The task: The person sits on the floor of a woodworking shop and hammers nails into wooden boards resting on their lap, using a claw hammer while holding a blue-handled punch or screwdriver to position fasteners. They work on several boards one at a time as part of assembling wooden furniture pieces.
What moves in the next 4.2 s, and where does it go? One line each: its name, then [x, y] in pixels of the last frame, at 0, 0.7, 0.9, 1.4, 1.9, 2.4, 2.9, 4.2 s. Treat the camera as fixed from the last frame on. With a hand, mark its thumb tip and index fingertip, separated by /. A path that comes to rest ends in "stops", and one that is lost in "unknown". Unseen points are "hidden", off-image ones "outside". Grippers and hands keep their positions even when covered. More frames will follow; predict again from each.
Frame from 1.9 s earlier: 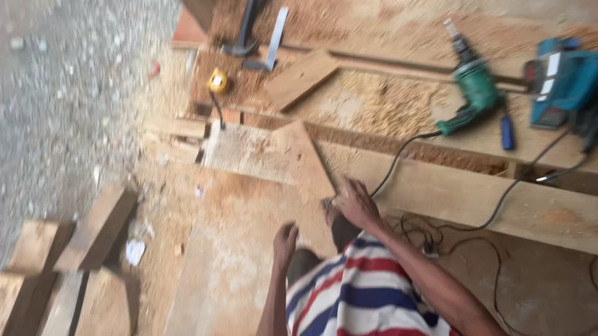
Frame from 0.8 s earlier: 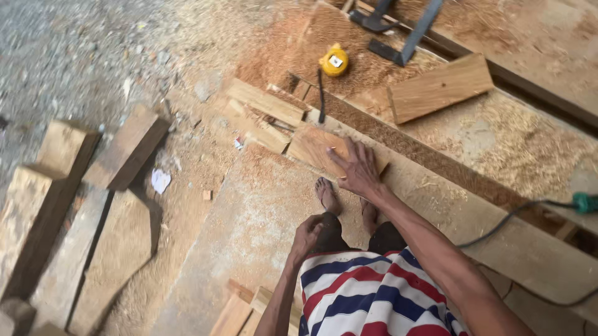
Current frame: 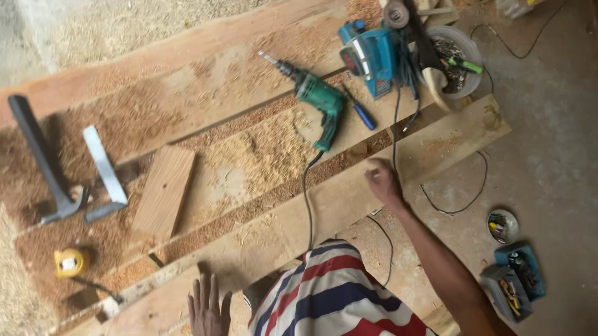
blue-handled chisel: [363, 113] [333, 149] [289, 235] outside outside outside outside [148, 335]
black claw hammer: [42, 163] [42, 163] [42, 163] [42, 163] [42, 163] [42, 163] [42, 163] [55, 163]
left hand: [230, 293]/[212, 275] [272, 256]/[255, 250] [277, 259]/[261, 246] [267, 331]/[264, 322] outside outside [158, 329]/[156, 330] [165, 311]/[161, 311]
right hand: [366, 170]/[367, 159] [334, 155]/[331, 154] [297, 235]/[291, 225] [262, 335]/outside [192, 262]/[180, 283] [185, 249]/[182, 277] [196, 261]/[188, 280] [78, 193]/[60, 200]

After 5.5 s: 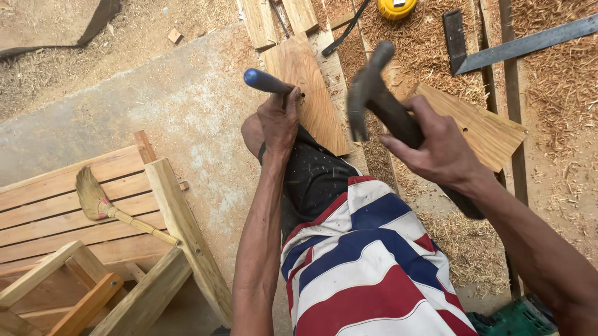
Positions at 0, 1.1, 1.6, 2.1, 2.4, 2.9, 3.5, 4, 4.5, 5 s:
blue-handled chisel: [269, 84] [299, 96] [302, 99] [321, 100] [253, 92] [269, 79] [290, 82] [290, 85] [290, 88] [280, 87]
black claw hammer: [406, 129] [376, 114] [399, 120] [380, 171] [379, 171] [383, 168] [372, 134] [389, 106] [379, 124] [382, 178]
left hand: [297, 90]/[297, 88] [301, 95]/[303, 89] [303, 98]/[306, 90] [302, 103]/[314, 94] [290, 96]/[291, 94] [301, 91]/[301, 89] [311, 93]/[308, 93] [304, 104]/[303, 101] [295, 102]/[297, 94] [293, 101]/[300, 90]
right hand: [383, 143]/[396, 119] [378, 128]/[385, 108] [395, 142]/[407, 128] [346, 145]/[352, 155] [348, 146]/[350, 154] [351, 144]/[354, 155] [356, 142]/[361, 129] [348, 81]/[347, 79] [374, 137]/[376, 118] [350, 174]/[353, 160]

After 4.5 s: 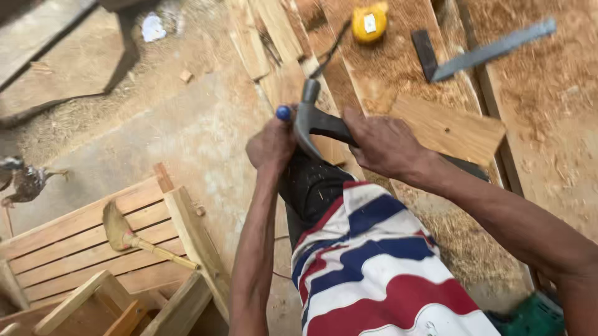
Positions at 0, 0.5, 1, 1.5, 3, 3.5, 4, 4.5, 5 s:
blue-handled chisel: [284, 113] [275, 113] [273, 114] [270, 112] [292, 114] [322, 99] [267, 112] [267, 110] [273, 110]
black claw hammer: [360, 135] [375, 185] [373, 183] [375, 185] [315, 133] [381, 170] [379, 176] stops
left hand: [289, 124]/[290, 117] [288, 123]/[292, 114] [298, 117]/[296, 116] [297, 114]/[296, 113] [303, 125]/[296, 119] [299, 116]/[306, 108] [297, 114]/[298, 111] stops
right hand: [359, 148]/[358, 130] [345, 184]/[348, 171] [348, 184]/[351, 178] [347, 185]/[351, 177] [312, 127]/[323, 112] [363, 167]/[360, 156] [358, 170]/[357, 161] stops

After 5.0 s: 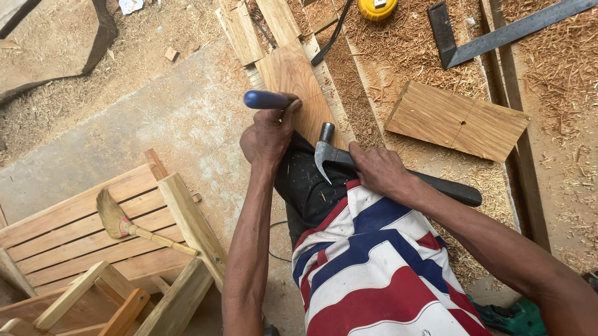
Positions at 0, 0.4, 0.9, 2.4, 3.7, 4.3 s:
blue-handled chisel: [267, 100] [285, 98] hidden [262, 123] [291, 115] [308, 119]
black claw hammer: [383, 172] [377, 125] [350, 108] [391, 170] [366, 168] [396, 166]
left hand: [299, 105]/[298, 100] [300, 106]/[300, 115] [298, 108]/[290, 90] [294, 109]/[294, 103] [297, 119]/[296, 109] [295, 112]/[307, 94]
right hand: [361, 166]/[362, 156] [372, 124]/[377, 119] [348, 99]/[354, 91] [354, 165]/[363, 147] [325, 173]/[285, 158] [355, 167]/[339, 139]

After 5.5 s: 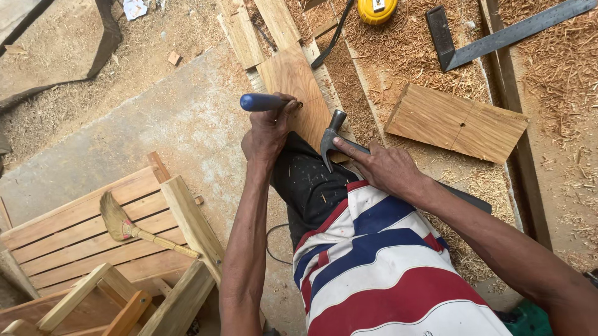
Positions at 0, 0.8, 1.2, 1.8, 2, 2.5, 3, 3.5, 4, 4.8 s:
blue-handled chisel: [264, 102] hidden hidden [248, 114] [250, 113] [250, 112] [272, 110] hidden hidden [257, 109]
black claw hammer: [392, 171] [371, 149] [378, 139] [394, 170] [393, 171] [392, 171] [374, 147] [342, 132] [350, 120] [397, 141]
left hand: [296, 103]/[295, 99] [291, 116]/[296, 114] [298, 118]/[302, 104] [285, 106]/[286, 102] [287, 107]/[288, 103] [289, 107]/[289, 103] [297, 109]/[294, 103] [297, 106]/[297, 100] [290, 128]/[277, 142] [288, 106]/[286, 101]
right hand: [351, 171]/[336, 144] [324, 168]/[297, 133] [340, 146]/[318, 114] [353, 170]/[339, 141] [351, 169]/[340, 141] [354, 170]/[341, 142] [352, 161]/[339, 126] [310, 163]/[277, 120] [334, 152]/[323, 113] [375, 154]/[370, 96]

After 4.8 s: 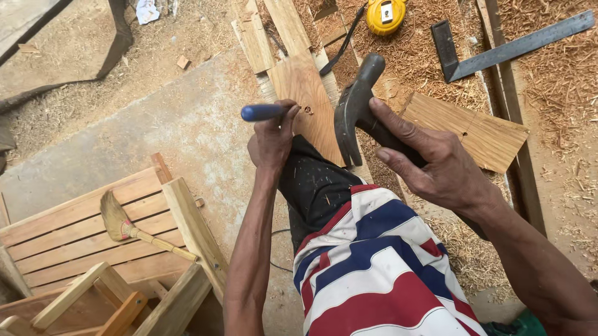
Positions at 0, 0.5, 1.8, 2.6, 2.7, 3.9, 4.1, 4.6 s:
blue-handled chisel: [265, 112] [276, 100] hidden [297, 102] [300, 105] [293, 107] [291, 108] hidden
black claw hammer: [404, 145] [403, 139] [362, 134] [367, 116] [381, 131] [391, 135] [358, 127] [332, 146]
left hand: [296, 110]/[294, 105] [303, 109]/[300, 107] [301, 116]/[303, 120] [299, 114]/[302, 88] [307, 112]/[310, 107] [309, 114]/[309, 108] [306, 121]/[303, 116] [305, 143]/[294, 147]
right hand: [381, 157]/[379, 101] [381, 152]/[378, 98] [325, 154]/[294, 113] [344, 139]/[328, 98] [369, 147]/[359, 108] [377, 150]/[366, 108] [353, 159]/[344, 119] [318, 172]/[305, 131]

